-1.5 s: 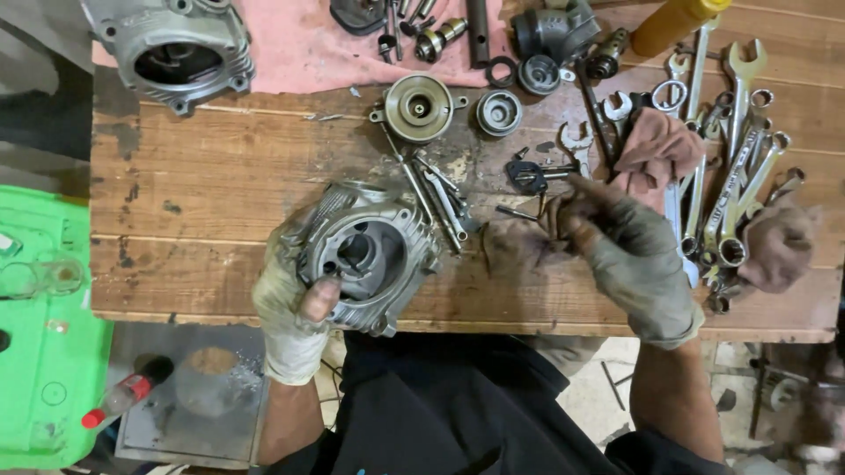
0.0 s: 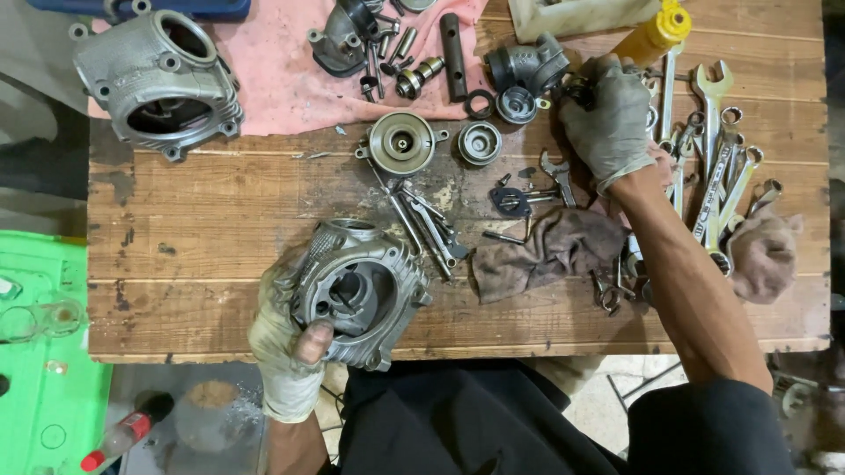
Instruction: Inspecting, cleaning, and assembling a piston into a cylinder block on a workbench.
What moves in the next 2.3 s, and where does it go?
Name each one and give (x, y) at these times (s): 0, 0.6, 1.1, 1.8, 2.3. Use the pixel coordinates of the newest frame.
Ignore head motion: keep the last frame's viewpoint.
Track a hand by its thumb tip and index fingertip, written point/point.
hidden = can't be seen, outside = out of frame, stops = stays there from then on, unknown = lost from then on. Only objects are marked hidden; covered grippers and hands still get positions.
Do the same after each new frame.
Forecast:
gray finned aluminum cylinder head: (357, 294) (335, 295) stops
steel camshaft with bearing: (581, 90) (588, 152) (350, 345) (329, 325) (326, 319)
left hand: (326, 321)/(301, 254) (309, 318)/(289, 255) (308, 324)/(287, 258) (316, 325)/(289, 261) (323, 325)/(292, 261)
right hand: (578, 95)/(591, 70) (568, 147)/(579, 148) (411, 348)/(399, 307) (357, 320)/(337, 294) (353, 314)/(335, 294)

